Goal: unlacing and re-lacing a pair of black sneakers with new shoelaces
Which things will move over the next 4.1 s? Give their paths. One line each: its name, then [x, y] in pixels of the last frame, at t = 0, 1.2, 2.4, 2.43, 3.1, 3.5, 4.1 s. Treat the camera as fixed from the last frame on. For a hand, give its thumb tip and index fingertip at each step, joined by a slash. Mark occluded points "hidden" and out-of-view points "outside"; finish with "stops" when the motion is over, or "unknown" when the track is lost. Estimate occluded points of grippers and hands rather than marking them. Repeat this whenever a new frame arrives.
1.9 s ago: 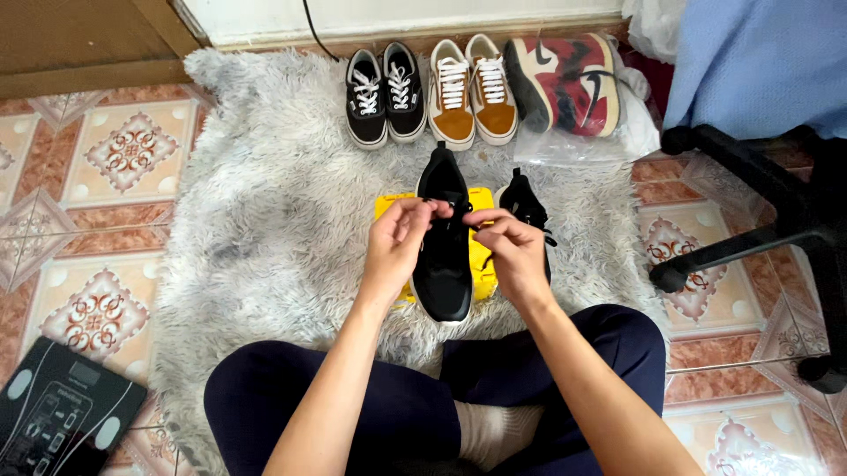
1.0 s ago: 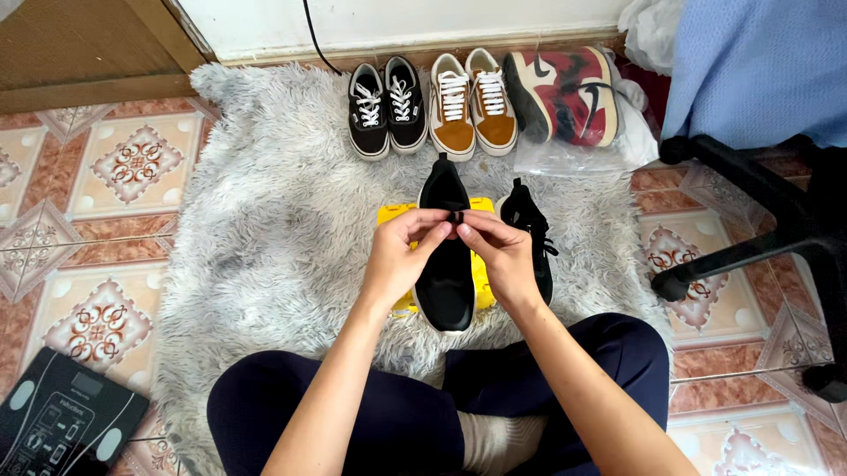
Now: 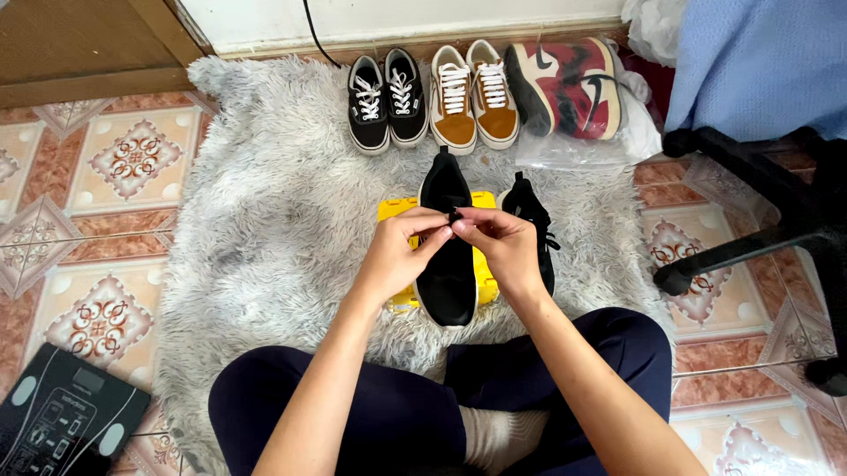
left hand: [448, 229]/[457, 214] [444, 226]/[446, 225] [449, 234]/[446, 230] [449, 234]/[446, 230] [430, 236]/[427, 231] [423, 235]/[423, 229] [423, 231]/[414, 217]
right hand: [450, 229]/[455, 213] [458, 226]/[453, 217] [458, 222]/[457, 221] [459, 222]/[457, 221] [474, 228]/[469, 225] [490, 221]/[483, 217] [470, 230]/[470, 215]

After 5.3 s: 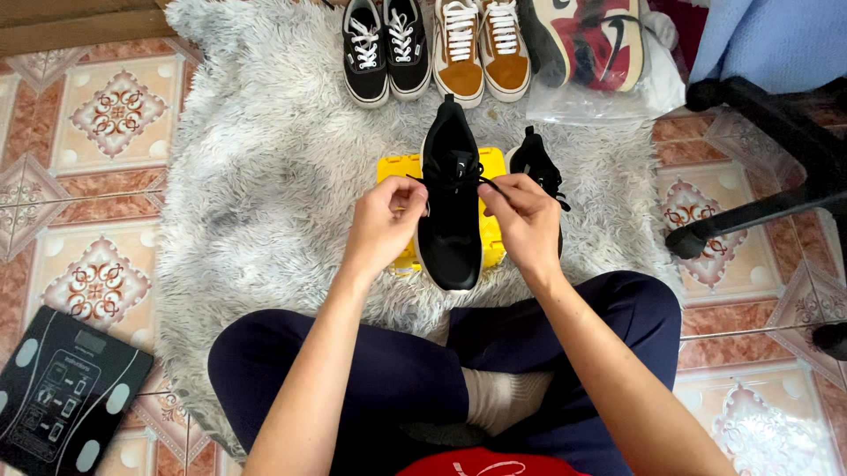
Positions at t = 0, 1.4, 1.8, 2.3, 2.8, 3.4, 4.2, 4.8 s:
left hand: [422, 195]/[425, 188] [416, 193]/[416, 182] [413, 192]/[415, 180] [406, 188]/[410, 178] [401, 186]/[412, 171] [439, 185]/[444, 178] [436, 178]/[434, 182] [428, 182]/[424, 171]
right hand: [482, 187]/[480, 206] [490, 194]/[485, 188] [495, 198]/[490, 191] [498, 197]/[495, 189] [501, 193]/[508, 178] [499, 182]/[491, 155] [476, 181]/[476, 186] [489, 190]/[480, 185]

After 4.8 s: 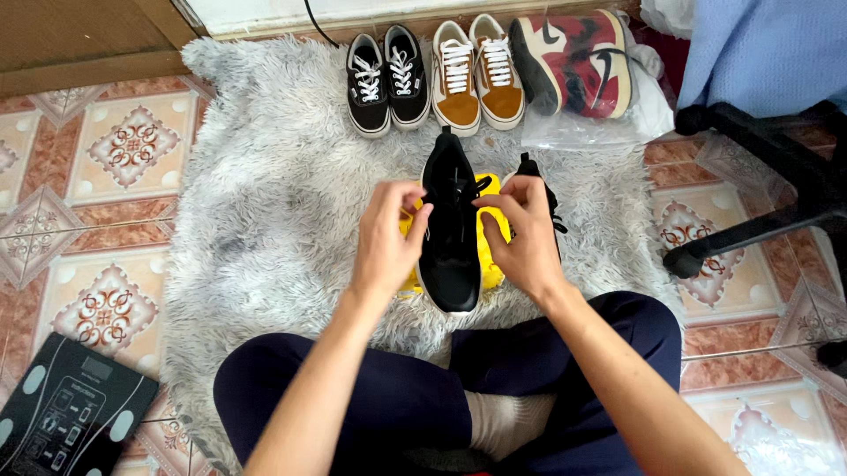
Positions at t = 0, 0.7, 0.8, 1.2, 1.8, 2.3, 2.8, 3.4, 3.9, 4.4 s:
black shoelace: [454, 201] [448, 221] [449, 216] [447, 214] [447, 209] [447, 210] [441, 201] [444, 212] [450, 220] [454, 225]
left hand: [427, 205]/[424, 196] [437, 236]/[434, 219] [438, 229]/[436, 213] [448, 225]/[432, 207] [448, 218]/[443, 209] [449, 218]/[447, 209] [432, 213]/[426, 205] [443, 212]/[426, 214] [406, 242]/[385, 225] [441, 233]/[434, 223]
right hand: [485, 212]/[477, 207] [445, 222]/[456, 200] [447, 215]/[454, 198] [449, 194]/[461, 205] [453, 195]/[460, 208] [452, 201]/[448, 202] [449, 191]/[467, 212] [448, 198]/[465, 217] [478, 234]/[475, 225] [468, 239]/[484, 216]

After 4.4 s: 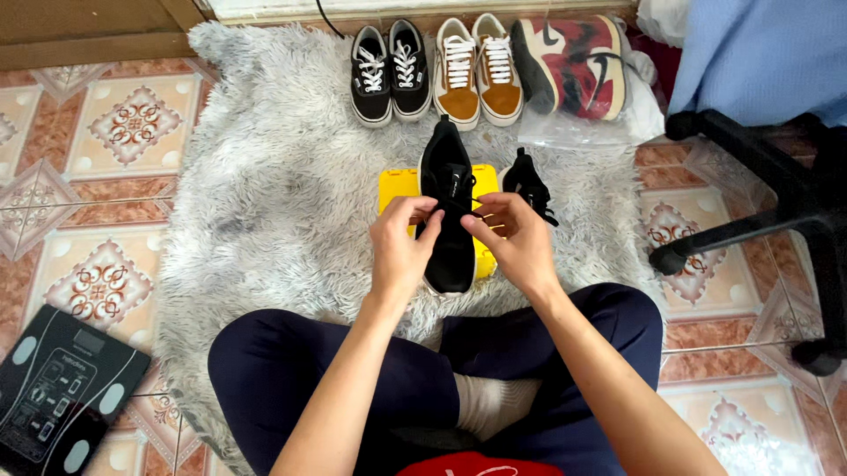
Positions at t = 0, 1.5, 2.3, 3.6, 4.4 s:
black shoelace: [453, 208] [466, 193] [452, 205] stops
left hand: [440, 214]/[434, 204] [454, 212]/[462, 199] [440, 231]/[424, 199] [418, 210]/[412, 198] [422, 236]/[391, 183]
right hand: [466, 221]/[481, 200] [474, 207]/[473, 199] [486, 213]/[487, 207] [484, 209]/[491, 196] [493, 224]/[505, 189]

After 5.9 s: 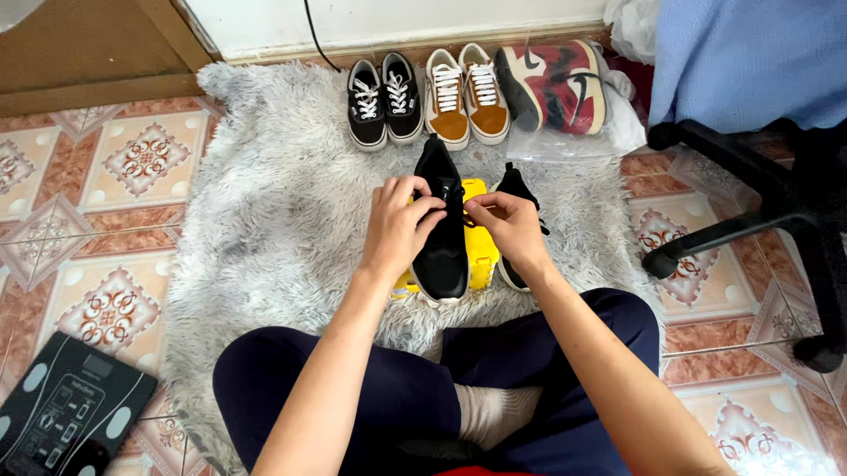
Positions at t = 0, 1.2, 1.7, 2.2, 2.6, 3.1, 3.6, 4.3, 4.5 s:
black shoelace: [450, 209] [431, 210] [431, 211] [441, 209] [440, 208] [438, 207] [438, 207] [442, 198] [441, 197]
left hand: [444, 212]/[440, 209] [420, 214]/[419, 209] [419, 218]/[410, 204] [427, 226]/[401, 198] [417, 213]/[410, 189] [403, 209]/[404, 183] [398, 210]/[401, 186] [412, 217]/[397, 175] [429, 203]/[430, 199]
right hand: [466, 206]/[465, 204] [438, 206]/[437, 203] [440, 214]/[440, 189] [462, 217]/[464, 201] [471, 215]/[466, 210] [478, 206]/[475, 207] [478, 205]/[474, 204] [496, 198]/[490, 198] [462, 194]/[456, 190]

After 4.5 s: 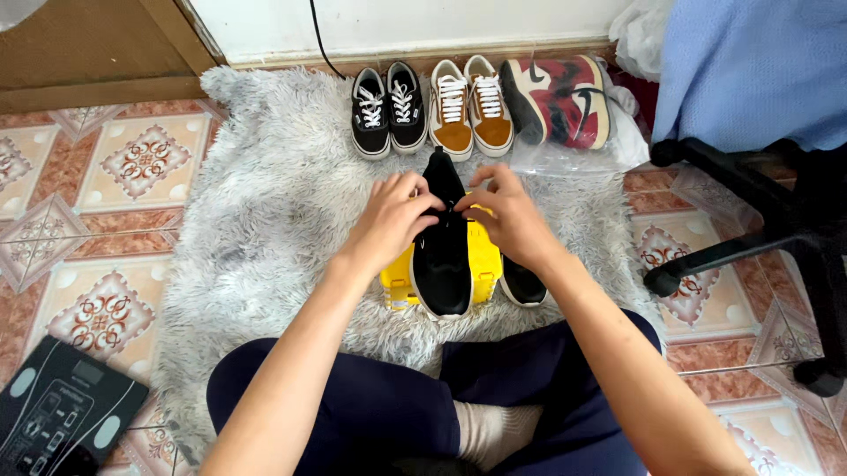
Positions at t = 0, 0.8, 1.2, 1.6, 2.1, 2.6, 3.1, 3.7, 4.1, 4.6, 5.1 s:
left hand: [434, 219]/[436, 214] [434, 202]/[427, 202] [438, 212]/[431, 211] [439, 211]/[427, 210] [422, 202]/[424, 193] [419, 207]/[420, 203] [424, 200]/[417, 202] [412, 204]/[430, 198] [402, 210]/[414, 203] [419, 204]/[420, 203] [447, 191]/[442, 202]
right hand: [468, 210]/[462, 207] [455, 222]/[453, 213] [459, 226]/[448, 211] [460, 219]/[458, 210] [471, 210]/[467, 193] [469, 206]/[468, 196] [470, 200]/[468, 209] [468, 195]/[457, 190] [480, 197]/[478, 198] [483, 200]/[474, 197] [398, 262]/[473, 213]

